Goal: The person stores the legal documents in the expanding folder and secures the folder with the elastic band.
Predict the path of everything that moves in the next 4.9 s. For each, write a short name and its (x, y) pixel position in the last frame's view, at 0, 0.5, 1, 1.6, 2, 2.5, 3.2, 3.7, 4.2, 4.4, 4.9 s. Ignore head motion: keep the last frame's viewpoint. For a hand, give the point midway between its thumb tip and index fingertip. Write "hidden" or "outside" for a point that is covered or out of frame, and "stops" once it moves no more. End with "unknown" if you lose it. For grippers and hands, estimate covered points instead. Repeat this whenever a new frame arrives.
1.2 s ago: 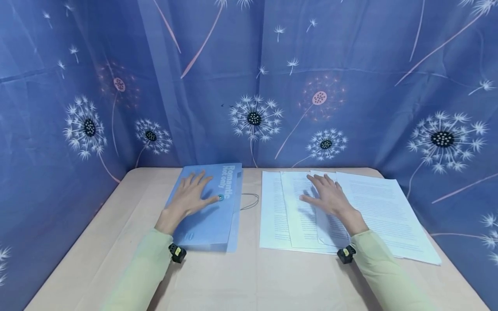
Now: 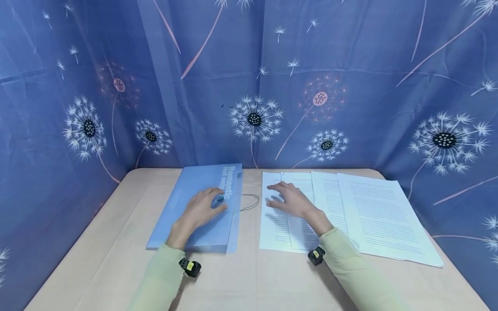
blue expanding folder: (201, 207) (201, 207) (201, 207) (201, 207) (205, 207) (207, 207) (207, 207) (209, 206) (212, 206) stops
left hand: (228, 198) (234, 199) (235, 202) (235, 204) (238, 202) (242, 197) (236, 189) (228, 179) (220, 173) (216, 172) (210, 168)
right hand: (270, 195) (259, 198) (254, 201) (248, 203) (246, 206) (244, 211) (244, 213) (247, 212) (249, 213) stops

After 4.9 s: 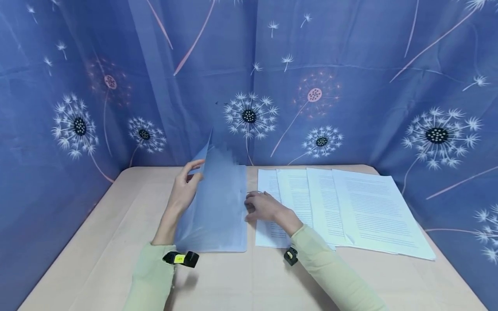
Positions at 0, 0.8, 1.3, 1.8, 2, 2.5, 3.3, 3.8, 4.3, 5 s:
right hand: (248, 211) (253, 203) (272, 193) (290, 190) (299, 189) (324, 188) (357, 195) (373, 199) (389, 204) (404, 209)

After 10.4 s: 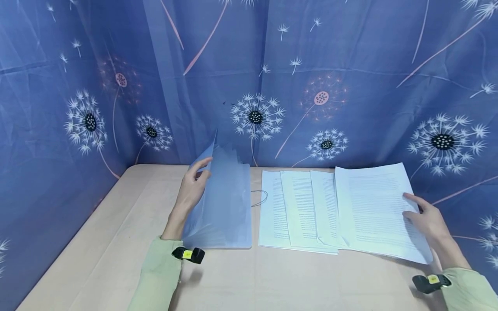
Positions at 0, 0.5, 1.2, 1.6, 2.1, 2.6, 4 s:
stapled printed document: (374, 210) (373, 204) (362, 189) (351, 181) (336, 174) (319, 167) (269, 159)
right hand: (411, 202) (409, 193) (395, 179) (383, 172) (367, 162) (352, 156) (299, 147)

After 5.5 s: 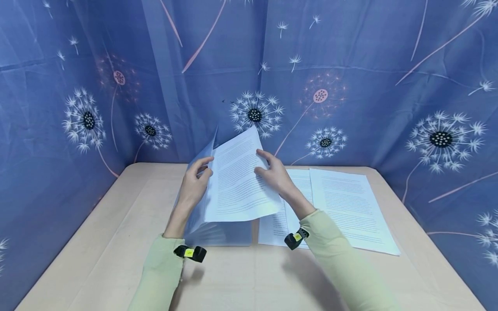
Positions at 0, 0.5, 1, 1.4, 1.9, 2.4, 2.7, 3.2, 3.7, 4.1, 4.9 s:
stapled printed document: (239, 179) (233, 180) (229, 181) (227, 180) (227, 179) (222, 180) stops
right hand: (259, 158) (255, 156) (249, 159) (246, 161) (247, 164) (238, 167) (236, 171) (230, 173) (226, 178) (233, 175) (258, 176)

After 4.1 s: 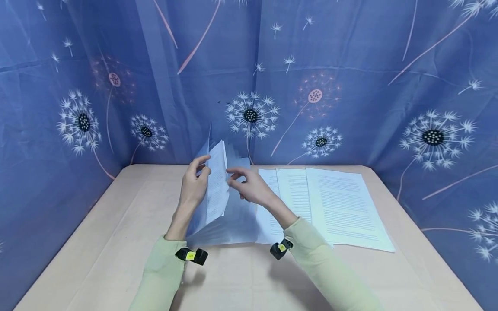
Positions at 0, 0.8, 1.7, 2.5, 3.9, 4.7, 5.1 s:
right hand: (230, 176) (254, 176) (289, 176) (315, 180) (353, 191) (369, 197) (372, 200)

